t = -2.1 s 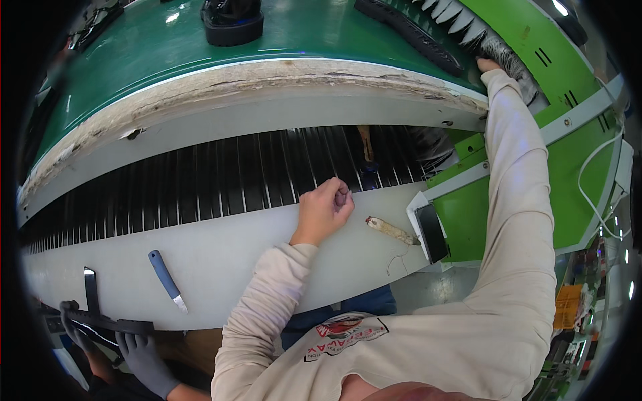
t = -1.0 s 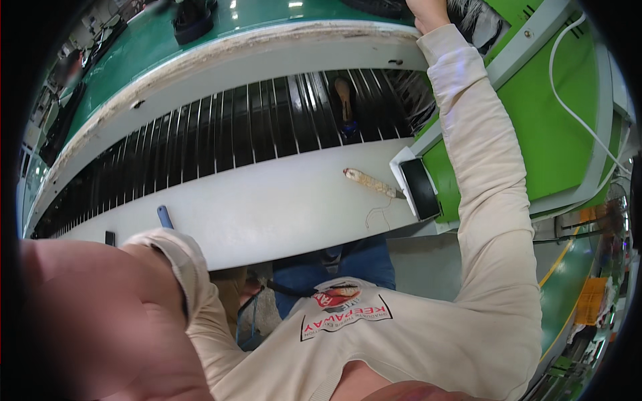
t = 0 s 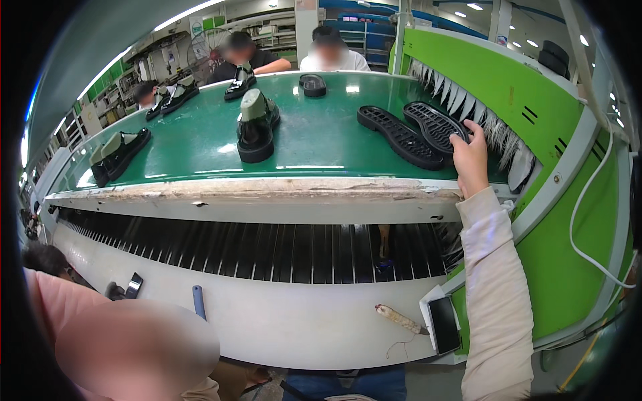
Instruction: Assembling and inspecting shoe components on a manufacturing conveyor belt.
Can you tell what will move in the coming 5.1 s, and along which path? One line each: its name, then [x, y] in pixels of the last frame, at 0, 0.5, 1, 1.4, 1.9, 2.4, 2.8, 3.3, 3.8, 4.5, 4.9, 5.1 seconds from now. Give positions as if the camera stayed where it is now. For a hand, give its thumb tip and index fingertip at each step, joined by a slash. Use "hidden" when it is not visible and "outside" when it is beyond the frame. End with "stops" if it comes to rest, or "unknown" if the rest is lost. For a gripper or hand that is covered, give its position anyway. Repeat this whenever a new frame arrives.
black rubber shoe sole: [437, 125] [482, 135] [357, 319] [350, 323] [349, 344] [342, 334] [330, 307] [329, 310] [323, 306] stops
glossy black shoe upper on green last: hidden hidden hidden hidden hidden hidden hidden hidden [379, 274] [379, 313] [380, 309] [383, 305]
left hand: [138, 378]/[94, 350] [118, 363]/[97, 322] [343, 294]/[305, 253] [349, 332]/[345, 316] [348, 322]/[336, 305] [334, 290]/[333, 275] [321, 263]/[316, 259] [324, 275]/[315, 265] [337, 267]/[320, 243] [395, 319]/[395, 292] [395, 316]/[395, 287] [397, 313]/[395, 270]
right hand: [450, 136]/[461, 123] [495, 117]/[513, 110] [360, 274]/[376, 242] [372, 329]/[373, 316] [366, 324]/[383, 302] [367, 289]/[355, 282] [425, 224]/[444, 206] [426, 226]/[435, 217] [416, 290]/[396, 285] [357, 348]/[382, 318] stops

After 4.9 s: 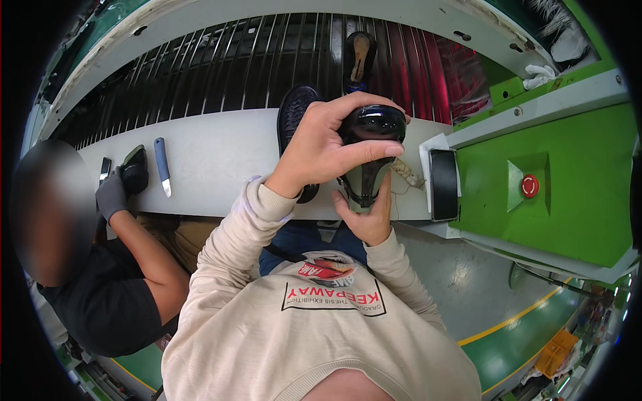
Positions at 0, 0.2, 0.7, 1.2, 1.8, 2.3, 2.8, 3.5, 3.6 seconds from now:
black rubber shoe sole: [294, 128] [294, 128] [302, 135] [326, 143] [305, 138] [301, 136] [300, 139] [306, 131] [306, 130]
glossy black shoe upper on green last: [369, 143] [373, 143] [380, 144] [395, 174] [345, 189] stops
left hand: [391, 153]/[394, 112] [394, 148]/[396, 88] [309, 75]/[309, 70] [336, 90]/[343, 68] [362, 179]/[345, 97] [361, 171]/[343, 98] [362, 169]/[343, 100] [357, 168]/[343, 104] [356, 166]/[343, 103]
right hand: [337, 195]/[371, 157] [337, 194]/[371, 158] [341, 189]/[375, 156] [351, 222]/[391, 187] [327, 242]/[353, 199] [327, 241]/[355, 194] stops

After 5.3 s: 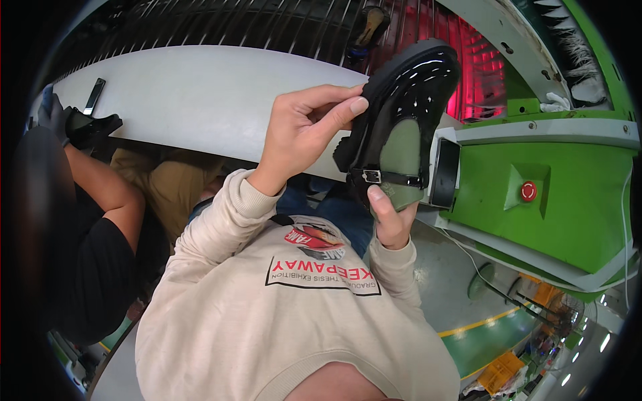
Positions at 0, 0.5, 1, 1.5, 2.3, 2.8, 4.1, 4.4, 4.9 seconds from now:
black rubber shoe sole: [361, 118] [321, 150] [331, 150] [321, 136] [309, 169] [349, 106] [418, 101] [413, 108] [418, 116]
glossy black shoe upper on green last: [403, 130] [289, 181] [304, 197] [306, 194] [283, 198] [320, 146] [349, 105] [353, 111] [358, 119]
left hand: [360, 109]/[362, 91] [239, 116]/[265, 101] [284, 157]/[288, 120] [295, 150]/[294, 122] [213, 127]/[265, 115] [296, 95]/[280, 62] [350, 145]/[351, 71] [351, 160]/[348, 78] [348, 164]/[342, 89]
right hand: [373, 191]/[386, 152] [317, 215]/[359, 167] [302, 163]/[311, 118] [328, 139]/[325, 120] [314, 176]/[317, 147] [325, 216]/[358, 188] [507, 107]/[426, 33] [491, 115]/[378, 38] [445, 89]/[396, 64]

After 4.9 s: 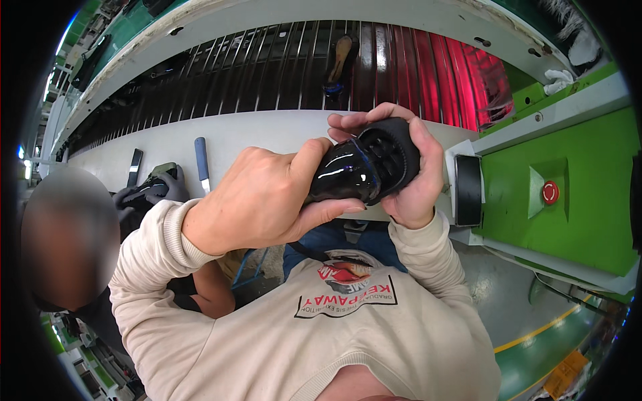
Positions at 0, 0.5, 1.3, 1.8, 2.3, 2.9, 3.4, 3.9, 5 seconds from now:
black rubber shoe sole: [397, 155] [407, 159] [409, 221] [359, 246] [324, 209] [320, 204] [334, 202] [353, 200] [330, 162]
glossy black shoe upper on green last: [341, 174] [372, 170] [390, 233] [329, 256] [311, 188] [309, 187] [323, 183] [343, 186] [330, 166]
left hand: [342, 214]/[323, 150] [365, 213]/[347, 148] [383, 271]/[367, 211] [318, 268]/[325, 224] [265, 201]/[288, 178] [331, 218]/[299, 152] [328, 214]/[305, 156] [338, 203]/[344, 159] [330, 202]/[320, 144]
right hand: [418, 119]/[366, 110] [427, 139]/[376, 119] [439, 250]/[420, 214] [347, 305]/[344, 251] [358, 198]/[343, 180] [343, 199]/[338, 197] [349, 201]/[347, 164] [353, 210]/[356, 170] [344, 247]/[358, 162]

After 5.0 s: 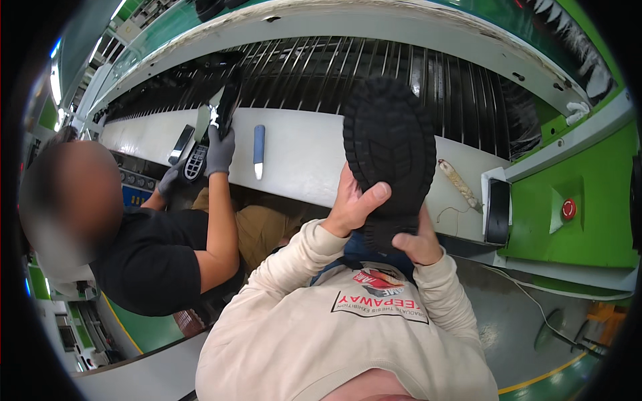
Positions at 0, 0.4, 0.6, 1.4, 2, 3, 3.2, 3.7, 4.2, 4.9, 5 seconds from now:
black rubber shoe sole: [389, 160] [374, 182] [374, 183] [380, 188] [382, 188] [379, 194] [377, 197] [378, 202] [378, 201] [376, 192] [384, 191]
knife with beige tape-wrapped handle: [458, 184] [458, 184] [458, 184] [457, 163] [455, 143] [492, 147] [461, 143] [446, 185] stops
left hand: [388, 190]/[383, 144] [366, 193]/[345, 141] [374, 191]/[350, 146] [373, 191]/[346, 148] [375, 189]/[359, 151] [376, 193]/[375, 156] [375, 201]/[370, 158] [375, 202]/[369, 149] [376, 203]/[366, 150] [373, 152]/[367, 148] [367, 156]/[361, 146]
right hand: [389, 239]/[408, 170] [403, 200]/[418, 146] [400, 200]/[414, 148] [436, 175]/[452, 147] [484, 96]/[464, 93] [512, 109]/[488, 123] [458, 147]/[458, 141] [387, 216]/[423, 156] [383, 202]/[405, 154] [419, 197]/[440, 144] [390, 211]/[432, 144]

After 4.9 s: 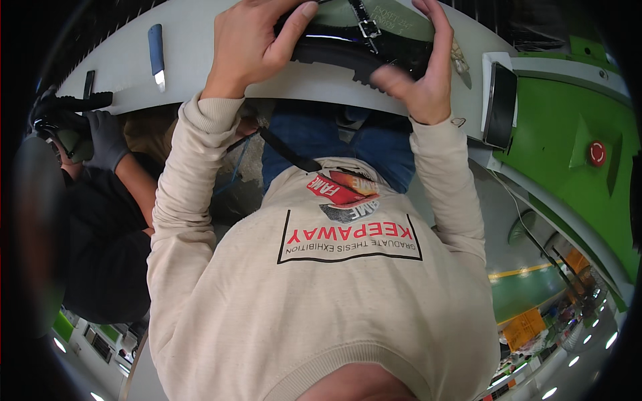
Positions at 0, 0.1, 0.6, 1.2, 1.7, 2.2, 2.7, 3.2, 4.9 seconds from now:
black rubber shoe sole: [346, 60] [359, 59] [342, 63] [354, 50] [325, 81] [332, 71] [331, 64] hidden hidden
glossy black shoe upper on green last: [359, 28] [370, 29] [357, 31] [363, 20] [337, 49] [341, 42] [347, 36] hidden hidden
left hand: [338, 1]/outside [328, 8]/outside outside [302, 3]/outside [191, 20]/outside [204, 0]/[274, 3] [195, 1]/outside outside outside/[325, 6]
right hand: [423, 73]/[454, 4] [371, 90]/[445, 0] [356, 92]/outside [373, 62]/outside [422, 17]/[405, 11] [425, 14]/[412, 10] [419, 36]/[407, 19] unknown

